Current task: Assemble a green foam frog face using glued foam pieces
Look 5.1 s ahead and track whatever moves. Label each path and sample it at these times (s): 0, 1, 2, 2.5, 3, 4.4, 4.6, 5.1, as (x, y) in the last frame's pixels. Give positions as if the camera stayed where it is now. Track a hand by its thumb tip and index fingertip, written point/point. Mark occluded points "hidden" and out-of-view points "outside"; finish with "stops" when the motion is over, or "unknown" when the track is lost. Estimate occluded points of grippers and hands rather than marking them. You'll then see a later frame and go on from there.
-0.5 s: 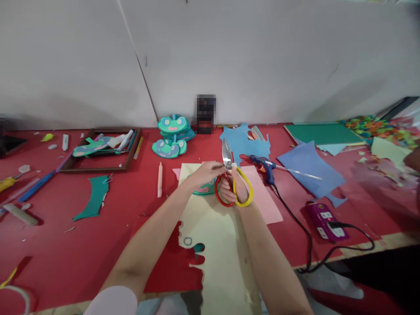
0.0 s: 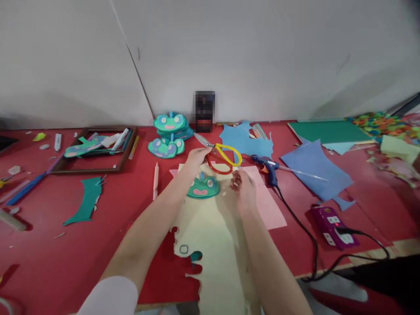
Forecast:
left hand: (213, 149)/(215, 152) (185, 172)/(183, 172) (186, 178)/(185, 181) (190, 178)/(186, 185) (191, 180)/(186, 186) (197, 177)/(194, 183) (195, 176)/(192, 182) (197, 178)/(193, 175)
right hand: (237, 169)/(232, 175) (224, 177)/(221, 181) (211, 176)/(211, 182) (211, 175)/(211, 180) (210, 176)/(211, 177) (215, 176)/(214, 176) (218, 176)/(215, 177) (215, 178)/(214, 172)

